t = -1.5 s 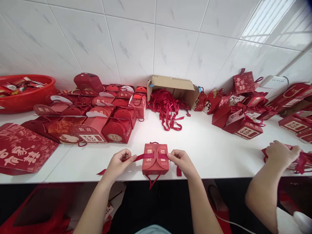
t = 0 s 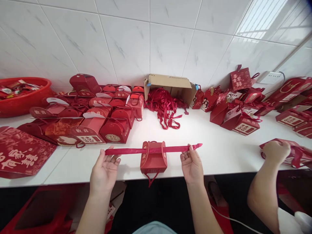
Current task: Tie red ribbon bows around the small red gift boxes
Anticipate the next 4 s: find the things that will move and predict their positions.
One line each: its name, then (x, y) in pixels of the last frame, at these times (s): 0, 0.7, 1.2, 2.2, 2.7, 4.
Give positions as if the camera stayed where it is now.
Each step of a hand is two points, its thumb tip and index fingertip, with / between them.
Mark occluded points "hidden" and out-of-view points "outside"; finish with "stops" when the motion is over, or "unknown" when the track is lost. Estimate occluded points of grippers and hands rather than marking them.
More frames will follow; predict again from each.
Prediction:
red satin ribbon: (154, 150) (154, 153) (152, 157) (153, 140) (153, 137) (158, 151)
left hand: (105, 149)/(111, 148) (100, 131)/(96, 130) (132, 114)/(129, 110) (162, 128)/(160, 128) (152, 123)/(152, 117) (121, 147)/(130, 145)
right hand: (191, 147)/(189, 147) (202, 132)/(200, 133) (185, 118)/(182, 121) (164, 122)/(163, 131) (170, 130)/(156, 137) (201, 144)/(201, 141)

